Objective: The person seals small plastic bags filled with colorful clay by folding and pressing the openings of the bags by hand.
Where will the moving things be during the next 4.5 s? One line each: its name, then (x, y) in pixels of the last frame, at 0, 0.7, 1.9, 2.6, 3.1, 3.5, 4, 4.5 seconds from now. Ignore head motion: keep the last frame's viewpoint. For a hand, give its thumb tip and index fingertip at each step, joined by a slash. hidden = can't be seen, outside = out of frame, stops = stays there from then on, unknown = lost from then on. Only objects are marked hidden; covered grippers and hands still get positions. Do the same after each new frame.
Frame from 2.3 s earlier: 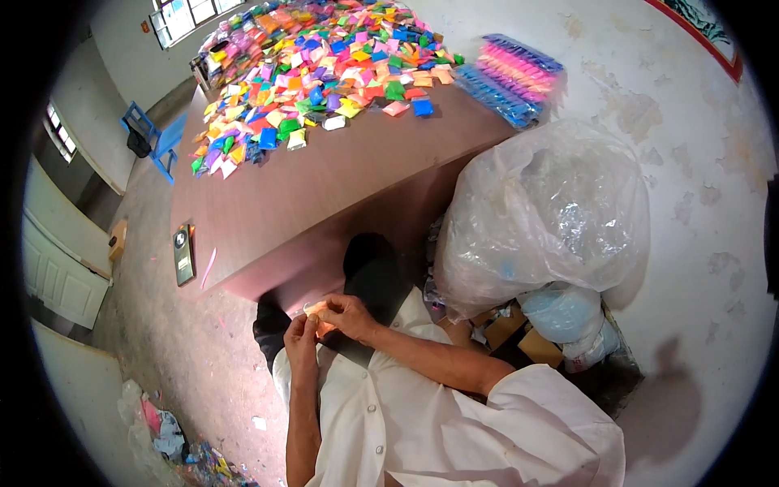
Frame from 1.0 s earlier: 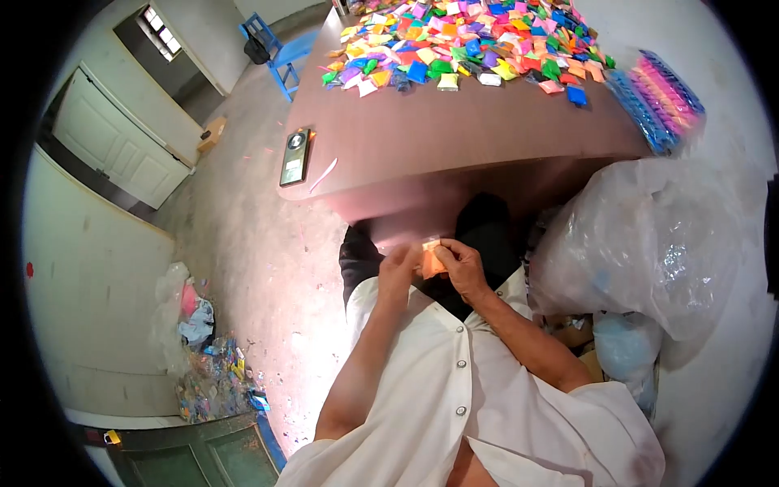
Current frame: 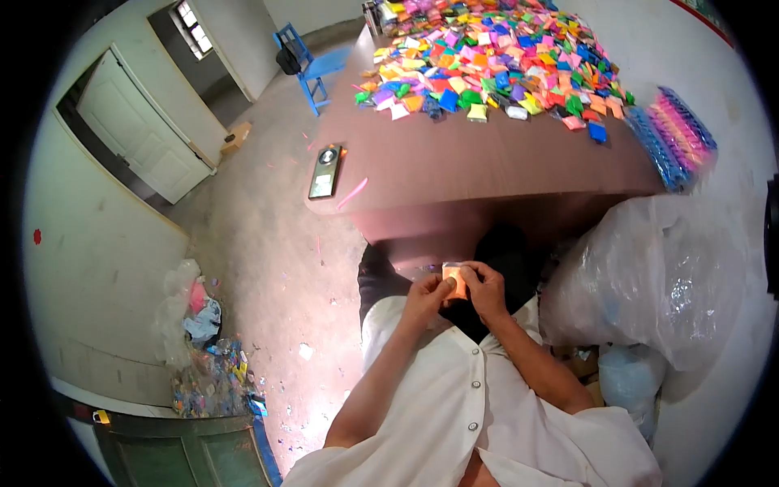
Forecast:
orange clay bag: (454, 281) (450, 284) (445, 294) (448, 293) (464, 236) (481, 188) stops
pink plastic clay knife: (352, 192) (352, 192) (352, 192) (352, 192) (352, 192) (359, 187) (411, 199) (453, 196)
left hand: (453, 279)/(456, 283) (452, 285)/(454, 288) (440, 277)/(443, 284) (438, 274)/(442, 281) (395, 226)/(400, 231) (363, 199)/(357, 193) (402, 205)/(402, 197) (443, 205)/(446, 192)
right hand: (463, 268)/(459, 268) (461, 273)/(457, 273) (454, 284)/(451, 283) (454, 279)/(452, 279) (476, 227)/(474, 228) (496, 192)/(495, 195) (484, 198)/(482, 205) (479, 196)/(477, 205)

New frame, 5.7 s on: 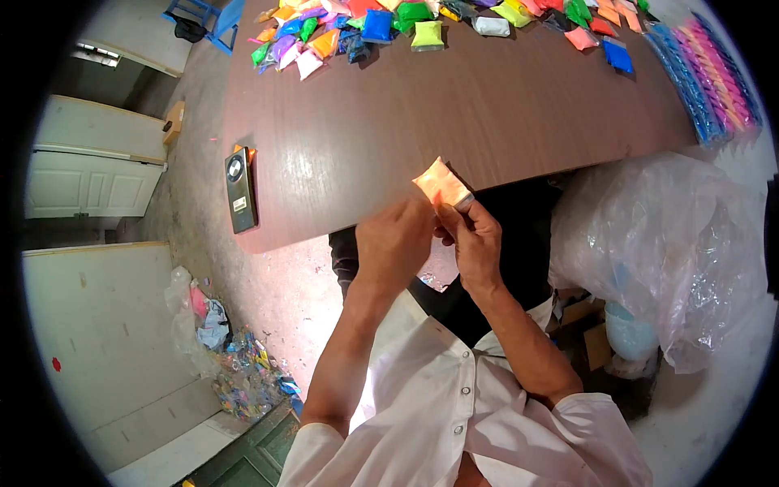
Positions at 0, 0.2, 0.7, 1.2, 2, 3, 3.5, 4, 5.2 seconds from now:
orange clay bag: (442, 185) (443, 185) (443, 186) (443, 186) (442, 188) (444, 188) (442, 186) (442, 192) (359, 129)
pink plastic clay knife: (436, 201) (431, 199) (430, 200) (430, 200) (426, 197) (430, 197) (439, 206) (401, 184) (289, 174)
left hand: (423, 209)/(423, 211) (422, 207)/(418, 213) (424, 211)/(419, 217) (422, 209)/(419, 213) (417, 208)/(416, 207) (418, 211)/(416, 212) (421, 212)/(422, 213) (394, 199)/(395, 199) (283, 184)/(283, 184)
right hand: (443, 206)/(439, 212) (443, 206)/(440, 215) (441, 209)/(440, 216) (441, 209)/(441, 217) (445, 209)/(438, 208) (446, 206)/(437, 209) (443, 205)/(437, 208) (444, 212)/(436, 215) (339, 113)/(346, 105)

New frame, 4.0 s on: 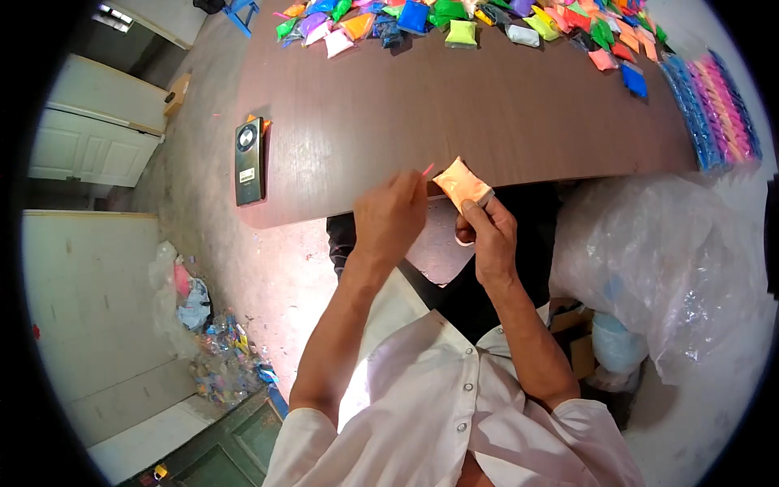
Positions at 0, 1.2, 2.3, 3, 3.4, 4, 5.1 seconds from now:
orange clay bag: (463, 185) (385, 113) (366, 110) stops
pink plastic clay knife: (426, 172) (321, 147) hidden (322, 155) (329, 159) (320, 149) (312, 171)
orange clay bag: hidden outside outside outside outside (408, 146) (421, 253)
left hand: (418, 185)/(420, 184) (302, 157)/(301, 158) unknown
right hand: (467, 203)/(458, 205) (372, 93)/(378, 87) (356, 146)/(348, 106) (443, 24)/(442, 12) outside (429, 143)/(426, 138) (434, 249)/(434, 244)

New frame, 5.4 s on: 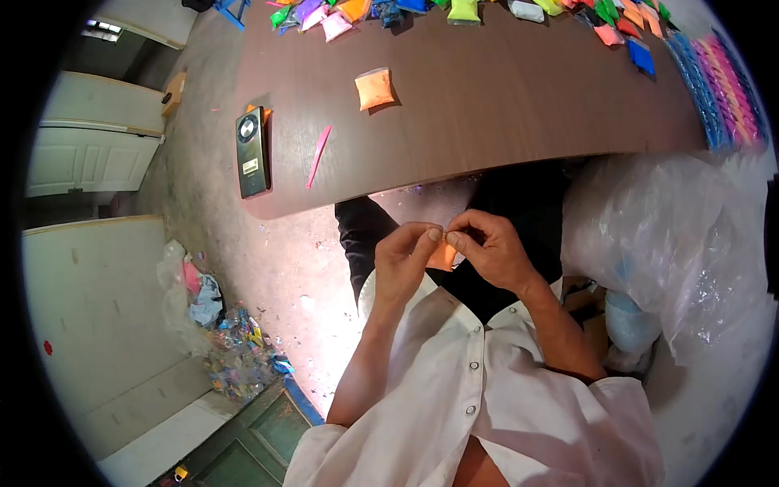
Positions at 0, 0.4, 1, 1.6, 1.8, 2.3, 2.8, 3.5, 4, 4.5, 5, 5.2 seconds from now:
orange clay bag: (443, 252) (445, 245) (447, 242) (442, 241) (439, 239) (439, 241) (420, 243) (410, 238) (429, 244) stops
left hand: (435, 231)/(437, 231) (436, 228)/(440, 226) (446, 239)/(447, 233) (448, 250)/(447, 245) (451, 252)/(448, 249) (438, 240)/(440, 235) (419, 237)/(422, 241) (407, 232)/(409, 229) (416, 232)/(423, 234) (427, 238)/(432, 242) (431, 244)/(437, 246) (431, 243)/(435, 244)
right hand: (451, 236)/(451, 234) (454, 233)/(452, 230) (454, 234)/(448, 227) (450, 231)/(443, 226) (449, 230)/(442, 225) (448, 233)/(444, 231) (493, 170)/(482, 176) (477, 193)/(466, 218) (439, 235)/(438, 237) stops

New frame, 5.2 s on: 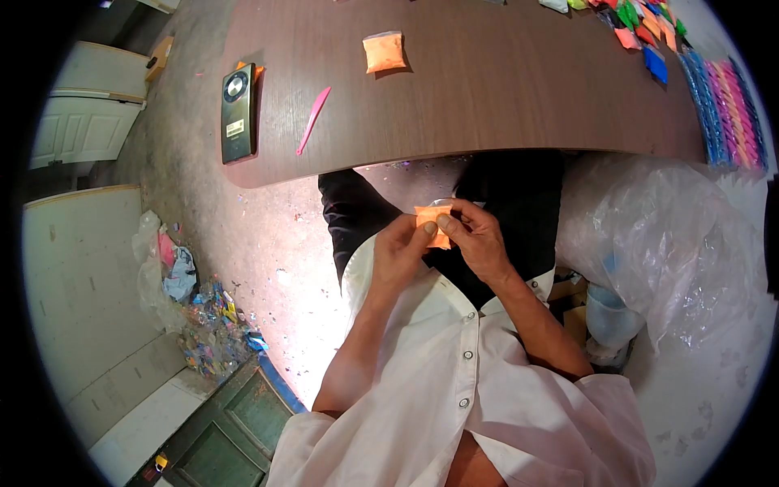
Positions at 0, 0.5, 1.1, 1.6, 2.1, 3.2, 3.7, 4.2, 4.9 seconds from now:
orange clay bag: (432, 226) (439, 225) (442, 224) (438, 234) (441, 240) (452, 237) (443, 223) (433, 234) (439, 231)
left hand: (432, 224)/(434, 225) (440, 232)/(436, 228) (438, 234)/(435, 232) (431, 231)/(429, 228) (426, 228)/(427, 224) (436, 238)/(432, 230) (418, 225)/(423, 231) (419, 228)/(425, 232) (434, 237)/(438, 241)
right hand: (442, 220)/(437, 215) (448, 216)/(441, 209) (451, 216)/(444, 210) (446, 228)/(439, 220) (444, 232)/(439, 222) (442, 246)/(438, 227) (449, 235)/(444, 212) (442, 238)/(437, 229) (447, 220)/(444, 219)

